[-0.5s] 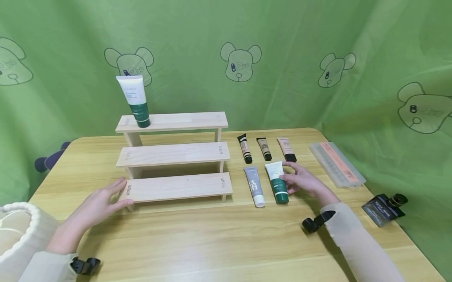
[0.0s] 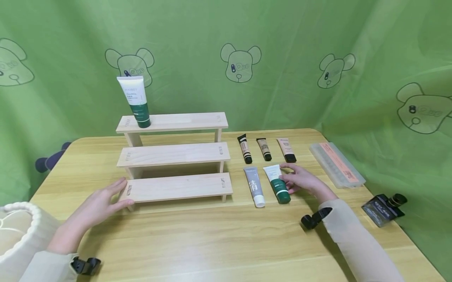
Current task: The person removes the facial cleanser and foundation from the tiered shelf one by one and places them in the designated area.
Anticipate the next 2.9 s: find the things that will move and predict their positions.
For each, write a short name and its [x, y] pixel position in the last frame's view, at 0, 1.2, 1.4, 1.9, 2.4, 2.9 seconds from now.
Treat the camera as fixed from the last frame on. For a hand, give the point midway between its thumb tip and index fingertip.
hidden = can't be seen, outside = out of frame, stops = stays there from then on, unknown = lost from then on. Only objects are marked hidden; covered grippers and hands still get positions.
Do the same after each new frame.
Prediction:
right hand: [290, 171] [287, 143] [279, 134] [234, 112] [187, 99] [155, 82]

